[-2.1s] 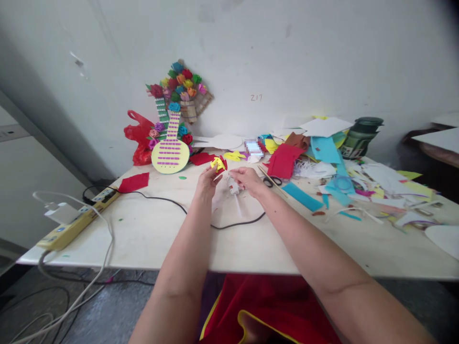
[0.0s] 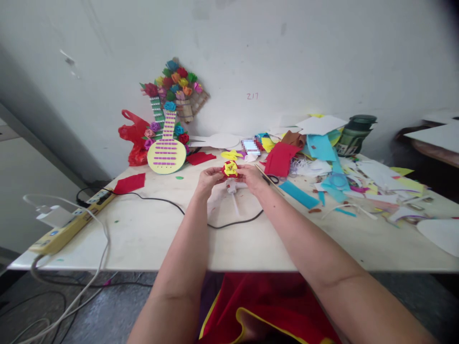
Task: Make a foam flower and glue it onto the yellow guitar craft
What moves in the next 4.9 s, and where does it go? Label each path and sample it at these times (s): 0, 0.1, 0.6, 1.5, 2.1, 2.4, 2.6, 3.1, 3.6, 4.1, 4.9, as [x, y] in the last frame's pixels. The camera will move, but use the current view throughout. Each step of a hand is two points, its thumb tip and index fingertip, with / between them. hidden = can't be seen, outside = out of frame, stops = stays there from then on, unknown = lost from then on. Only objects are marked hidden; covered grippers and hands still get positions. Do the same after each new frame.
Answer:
red and yellow foam flower: [230, 169] [230, 169] [230, 170] [197, 160] [182, 153] [182, 157] [185, 157] [202, 154] [220, 154] [214, 170] [211, 172]
yellow guitar craft: [166, 150] [166, 150] [166, 150] [163, 148] [162, 149] [164, 149] [164, 150] [180, 147] [193, 146] [201, 146] [200, 146]
left hand: [226, 174]/[224, 170] [225, 174]/[224, 170] [213, 169]/[215, 167] [161, 173]/[157, 173] [154, 170]/[146, 169] [157, 169]/[150, 167] [160, 168]/[157, 165] [179, 171]/[176, 164] [198, 169]/[191, 163] [207, 172]/[200, 165] [206, 172]/[199, 165]
right hand: [236, 171]/[234, 168] [236, 171]/[234, 168] [236, 170]/[234, 167] [202, 161]/[202, 159] [185, 155]/[187, 154] [185, 157]/[187, 155] [188, 156]/[190, 155] [205, 153]/[206, 151] [225, 155]/[226, 152] [219, 168]/[221, 164] [218, 167]/[216, 163]

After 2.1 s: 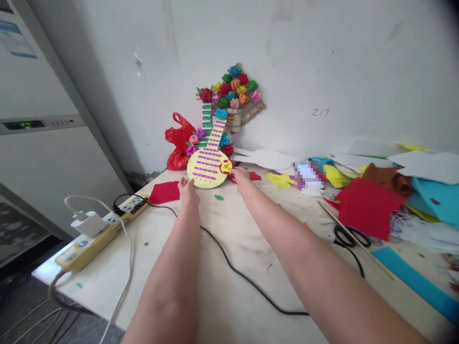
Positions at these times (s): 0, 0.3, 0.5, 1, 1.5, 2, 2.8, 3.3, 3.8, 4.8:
red and yellow foam flower: [226, 166] [224, 170] [229, 172] [253, 174] [284, 183] [276, 204] [268, 204] [269, 202] [277, 203] [276, 205]
yellow guitar craft: [209, 161] [211, 161] [213, 163] [238, 167] [263, 172] [279, 175] [274, 174] [274, 174] [288, 168] [287, 173]
left hand: [193, 180]/[184, 177] [195, 179]/[188, 175] [199, 180]/[197, 175] [224, 191]/[219, 180] [250, 196]/[239, 184] [264, 204]/[252, 191] [262, 204]/[252, 190] [261, 202]/[251, 189] [271, 203]/[258, 188] [269, 202]/[257, 188]
right hand: [229, 170]/[231, 168] [228, 171]/[230, 169] [233, 172]/[235, 170] [258, 175]/[260, 172] [292, 186]/[293, 181] [286, 204]/[285, 197] [280, 200]/[276, 193] [281, 199]/[296, 182] [288, 203]/[296, 184] [290, 203]/[298, 186]

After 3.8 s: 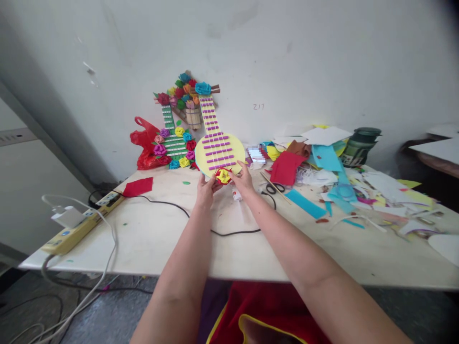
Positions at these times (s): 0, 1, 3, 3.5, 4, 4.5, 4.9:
red and yellow foam flower: [224, 176] [223, 177] [215, 182] [211, 185] [207, 180] [203, 177] [204, 177]
yellow guitar craft: [218, 148] [219, 151] [208, 166] stops
white hot glue gun: [237, 195] [237, 195] [237, 195] [241, 188] [247, 173] [238, 178] [234, 179]
left hand: [217, 176]/[210, 168] [216, 176]/[210, 169] [214, 182]/[203, 178] [211, 184]/[197, 182] [205, 178]/[202, 179] [202, 176]/[198, 180] [204, 176]/[197, 179]
right hand: [229, 173]/[236, 161] [229, 173]/[237, 162] [254, 192]/[247, 182] [247, 194]/[247, 186] [242, 181]/[244, 179] [233, 185]/[236, 187] [231, 187]/[235, 189]

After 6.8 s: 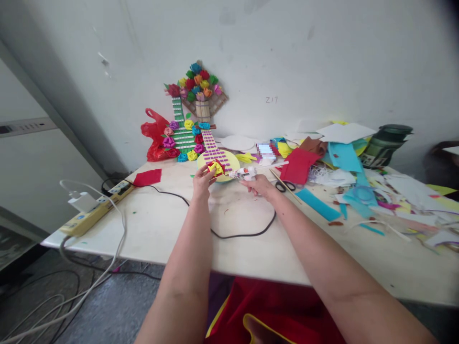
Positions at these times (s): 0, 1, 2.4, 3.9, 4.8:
red and yellow foam flower: [216, 170] [221, 170] [230, 177] [229, 177] [234, 181]
white hot glue gun: [246, 174] [253, 180] [255, 184] stops
thin wooden skewer: [283, 184] hidden [277, 174] [249, 172] [252, 175]
left hand: [216, 169]/[210, 165] [221, 171]/[215, 164] [230, 177]/[228, 165] [228, 177]/[227, 165] [233, 181]/[235, 170]
right hand: [241, 182]/[247, 186] [255, 185]/[255, 178] [280, 181]/[280, 177] [254, 174]/[255, 178] [250, 180]/[241, 174]

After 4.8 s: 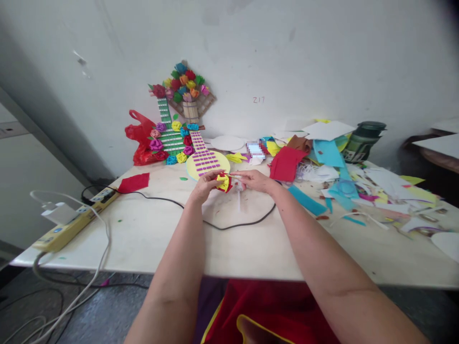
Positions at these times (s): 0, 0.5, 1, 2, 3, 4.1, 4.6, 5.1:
left hand: [223, 182]/[224, 171] [223, 186]/[226, 172] [223, 185]/[226, 171] [223, 184]/[225, 171] [224, 179]/[225, 178] [224, 179]/[224, 180] [225, 179]/[225, 180] [227, 180]/[228, 180]

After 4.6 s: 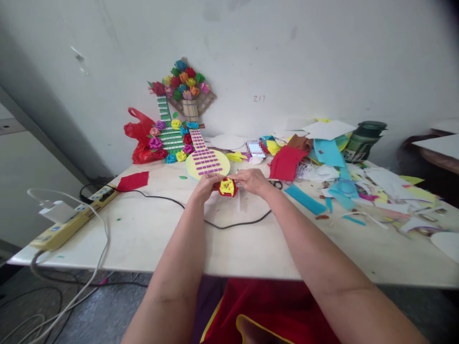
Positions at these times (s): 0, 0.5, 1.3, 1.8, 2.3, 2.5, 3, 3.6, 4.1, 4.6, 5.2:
thin wooden skewer: [240, 179] [241, 177] [242, 178] [242, 179] [242, 179] [241, 180] [242, 180] [252, 176] stops

